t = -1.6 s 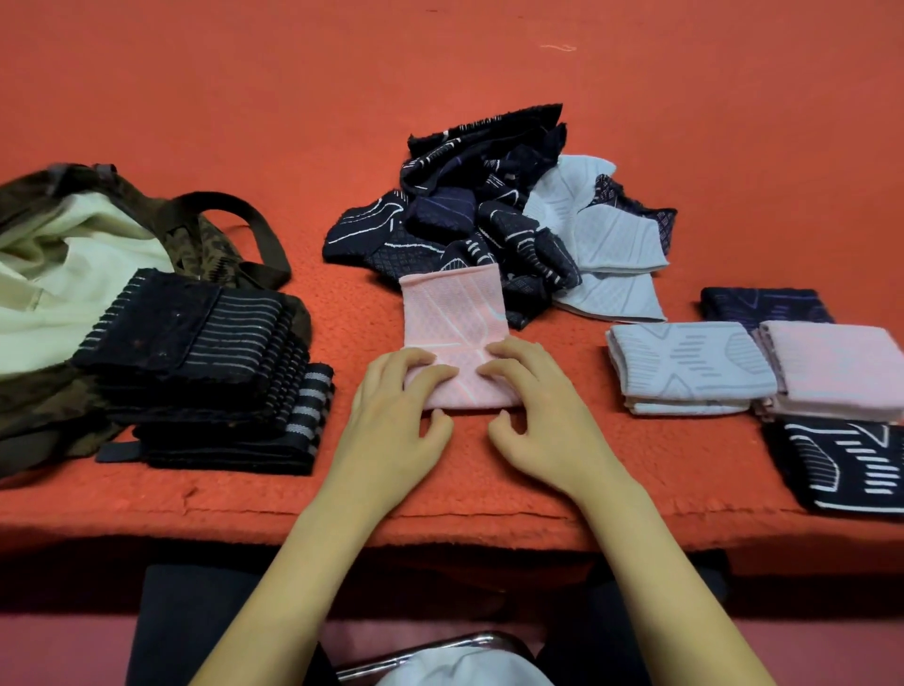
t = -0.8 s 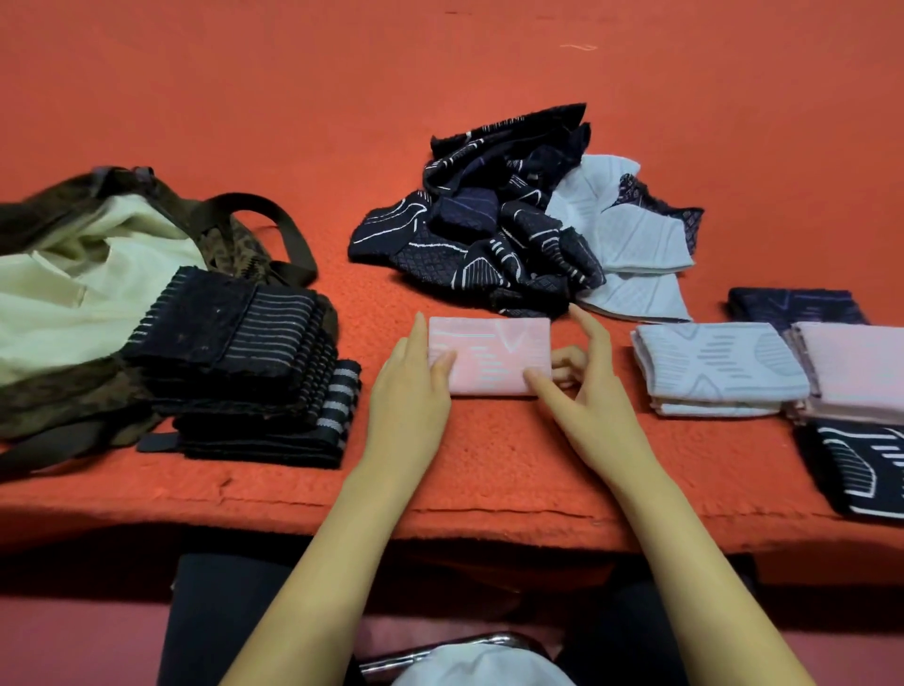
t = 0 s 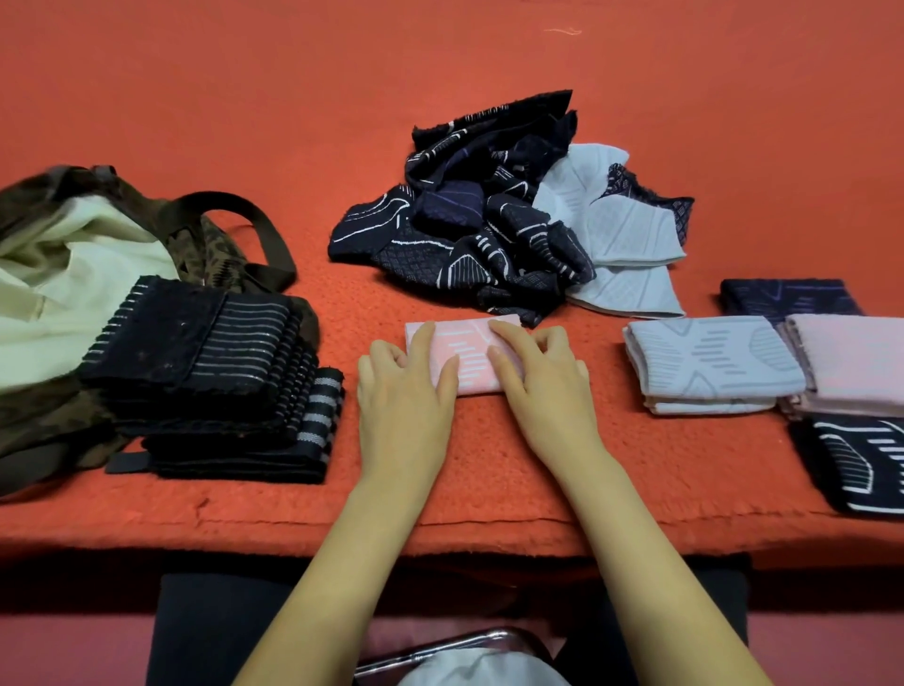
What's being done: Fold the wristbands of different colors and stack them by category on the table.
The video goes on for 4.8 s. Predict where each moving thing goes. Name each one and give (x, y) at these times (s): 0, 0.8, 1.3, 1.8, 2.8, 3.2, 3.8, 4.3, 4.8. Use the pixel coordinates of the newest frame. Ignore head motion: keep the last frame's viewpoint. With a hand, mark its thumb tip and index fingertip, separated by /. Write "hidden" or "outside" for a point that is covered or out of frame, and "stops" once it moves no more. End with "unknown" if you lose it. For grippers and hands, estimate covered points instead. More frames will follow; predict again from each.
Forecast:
pink wristband: (465, 355) (529, 315) (849, 324) (846, 343) (831, 340) (871, 341) stops
black wristband with white pattern: (540, 239) (540, 239) (540, 239) (540, 239) (540, 239) (540, 239) (528, 213) (511, 241) (483, 287)
left hand: (454, 356)/(427, 325) (530, 322)/(521, 279) (836, 312)/(827, 287) (848, 338)/(830, 287) (825, 324)/(816, 290) (606, 265)/(603, 235) (488, 260)/(481, 271) (479, 196)/(464, 200) (457, 256)/(431, 186)
right hand: (493, 348)/(494, 317) (566, 317)/(553, 286) outside/(902, 294) outside (887, 326)/(894, 285) (627, 265)/(626, 239) (552, 214)/(556, 221) (558, 200)/(556, 194) (531, 265)/(544, 208)

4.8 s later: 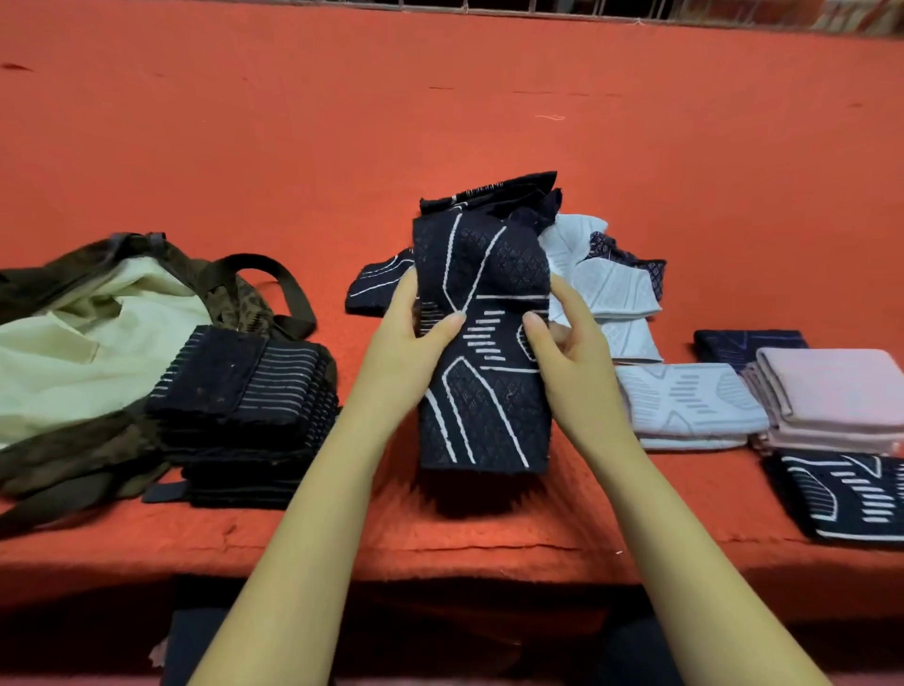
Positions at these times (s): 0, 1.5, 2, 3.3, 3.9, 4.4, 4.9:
black wristband with white pattern: (483, 337) (471, 380) (476, 379) (486, 381) (490, 387) (480, 404) (482, 402)
left hand: (462, 311)/(440, 254) (500, 482)/(488, 454) (479, 435)/(471, 424) (483, 421)/(471, 390) (498, 460)/(490, 400) (479, 428)/(459, 405) (455, 381)/(433, 362)
right hand: (524, 318)/(534, 271) (471, 449)/(487, 448) (505, 414)/(499, 421) (498, 416)/(503, 395) (525, 422)/(511, 403) (518, 428)/(514, 420) (507, 381)/(529, 354)

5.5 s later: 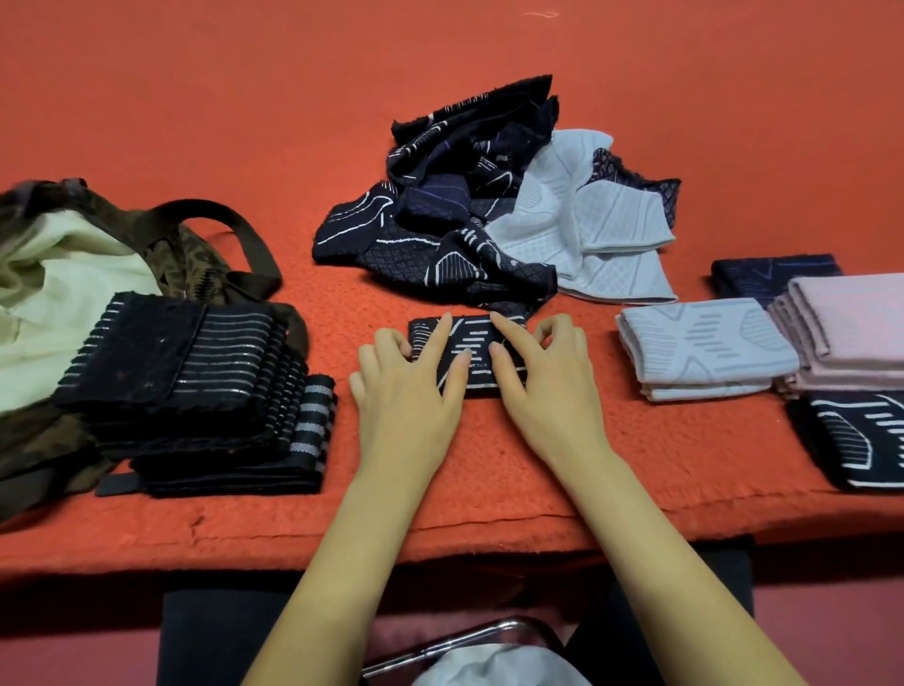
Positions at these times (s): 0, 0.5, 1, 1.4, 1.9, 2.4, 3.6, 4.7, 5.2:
black wristband with white pattern: (470, 355) (471, 355) (471, 350) (568, 344) outside (893, 432) (882, 427) stops
black wristband with white pattern: (455, 265) (455, 265) (455, 265) (455, 265) (455, 265) (455, 265) (456, 267) (447, 225) (489, 309)
left hand: (462, 354)/(443, 313) (445, 345)/(443, 306) (442, 347)/(448, 314) (524, 338)/(540, 299) outside/(900, 393) (889, 430)/(856, 382) (424, 274)/(404, 281) (407, 272)/(428, 285) (446, 291)/(393, 225)
right hand: (495, 344)/(496, 309) (498, 346)/(492, 319) (500, 338)/(491, 317) (607, 340)/(592, 310) outside outside (467, 251)/(468, 219) (451, 214)/(457, 227) (502, 277)/(513, 246)

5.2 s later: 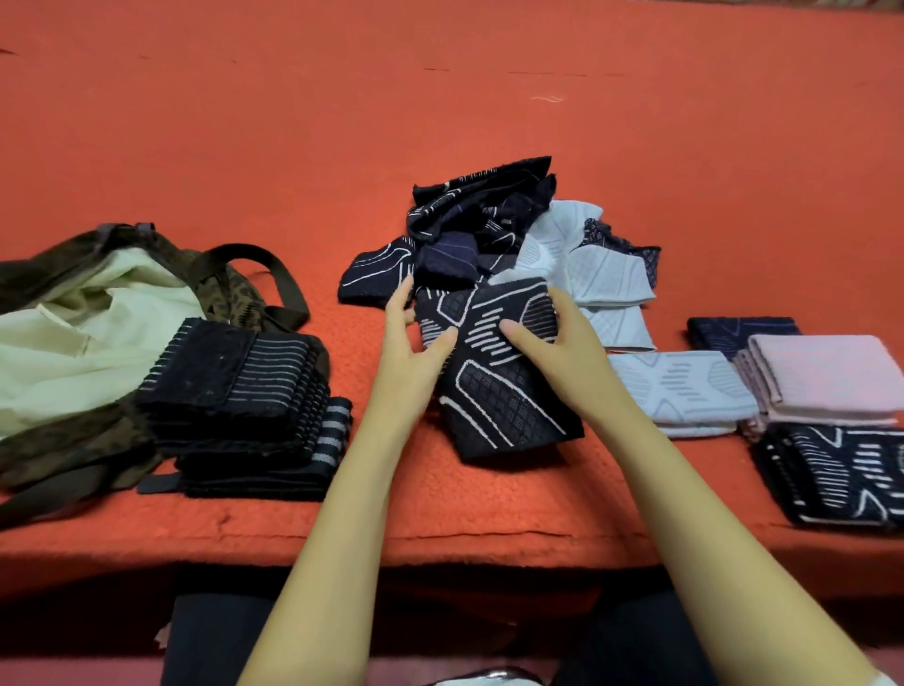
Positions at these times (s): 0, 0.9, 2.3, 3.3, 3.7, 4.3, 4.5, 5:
black wristband with white pattern: (490, 347) (481, 369) (485, 363) (483, 363) (486, 362) (489, 379) (491, 374) (490, 361)
left hand: (454, 330)/(413, 273) (502, 463)/(492, 435) (482, 373)/(468, 340) (443, 378)/(451, 359) (478, 416)/(479, 375) (478, 383)/(458, 356) (461, 374)/(440, 328) (464, 355)/(449, 315)
right hand: (502, 321)/(512, 295) (507, 420)/(499, 409) (505, 357)/(524, 357) (517, 394)/(503, 377) (483, 416)/(497, 379) (518, 379)/(526, 372) (512, 370)/(533, 338) (512, 356)/(523, 328)

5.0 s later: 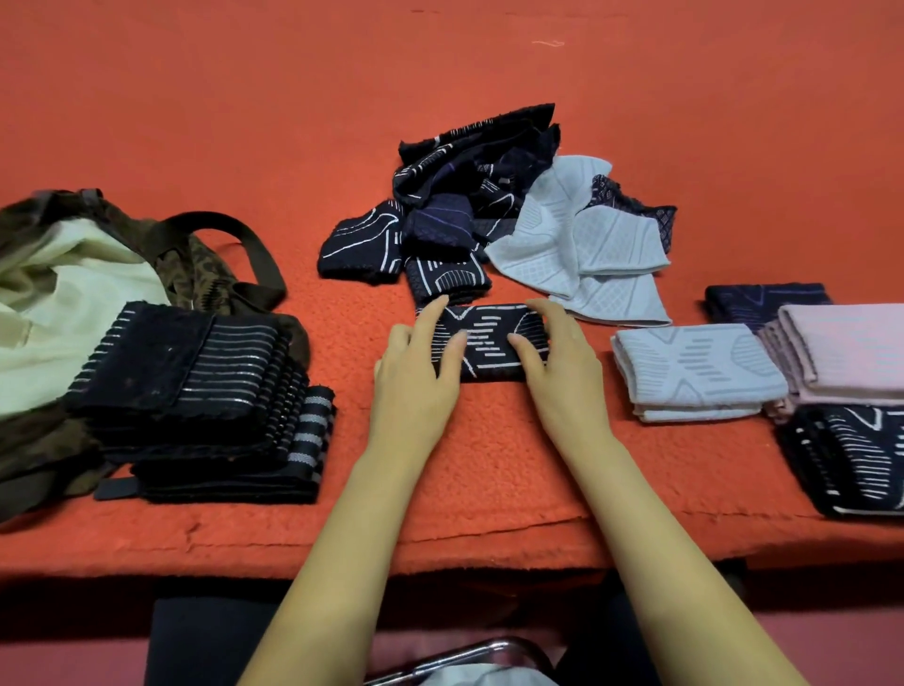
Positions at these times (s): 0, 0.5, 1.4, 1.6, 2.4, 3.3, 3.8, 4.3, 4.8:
black wristband with white pattern: (489, 341) (479, 342) (546, 325) (700, 354) (902, 436) (898, 444) (875, 444) stops
black wristband with white pattern: (448, 277) (448, 277) (448, 277) (448, 277) (448, 277) (448, 277) (448, 277) (448, 279) (490, 318)
navy wristband with purple pattern: (438, 225) (438, 225) (438, 225) (438, 225) (438, 225) (438, 225) (438, 225) (438, 225) (444, 256)
left hand: (459, 335)/(441, 290) (464, 341)/(436, 305) (511, 326)/(511, 290) (651, 356)/(654, 318) (869, 443)/(851, 391) (857, 429)/(841, 391) (555, 295)/(542, 284) (441, 294)/(425, 275) (491, 316)/(477, 326)
right hand: (513, 334)/(525, 303) (507, 334)/(516, 301) (597, 332)/(589, 285) (767, 362)/(765, 305) outside outside (615, 300)/(607, 282) (467, 293)/(462, 272) (485, 290)/(483, 288)

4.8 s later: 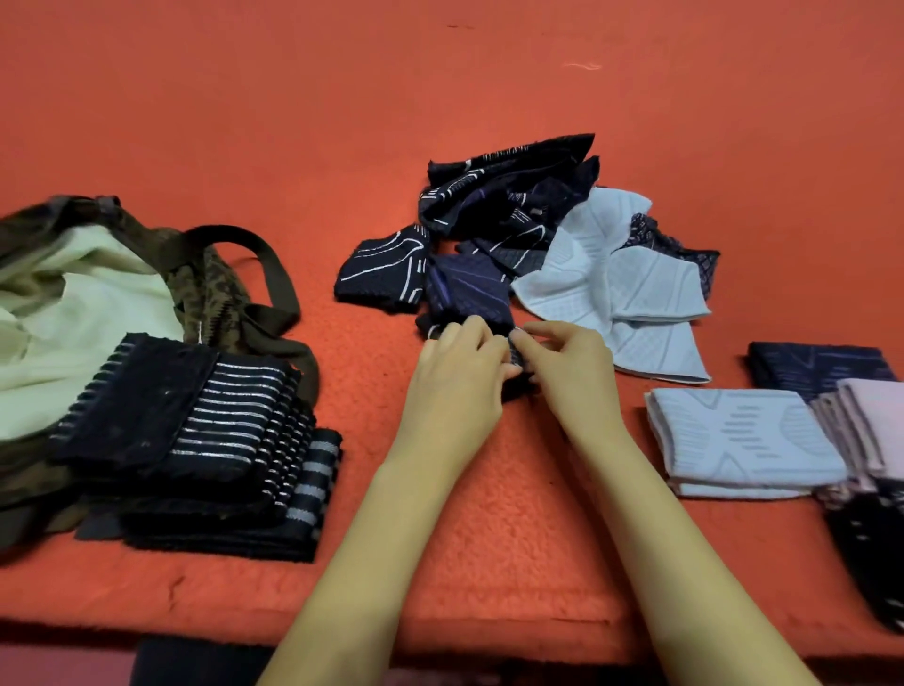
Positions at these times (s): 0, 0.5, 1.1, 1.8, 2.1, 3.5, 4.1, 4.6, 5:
black wristband with white pattern: (511, 361) (529, 318) (537, 329) (518, 412) (522, 419) (523, 382) stops
navy wristband with purple pattern: (468, 290) (447, 268) (391, 347) stops
left hand: (514, 362)/(498, 369) (483, 272)/(468, 297) (490, 335)/(493, 244) (478, 449)/(496, 431) (552, 561)/(537, 514) (516, 411)/(504, 365) (514, 410)/(481, 367) (499, 417)/(502, 386) (474, 415)/(494, 384)
right hand: (508, 330)/(506, 327) (552, 297)/(578, 289) (571, 342)/(585, 251) (542, 454)/(541, 415) (550, 483)/(535, 475) (567, 409)/(560, 378) (542, 414)/(543, 379) (549, 423)/(534, 376) (570, 432)/(542, 401)

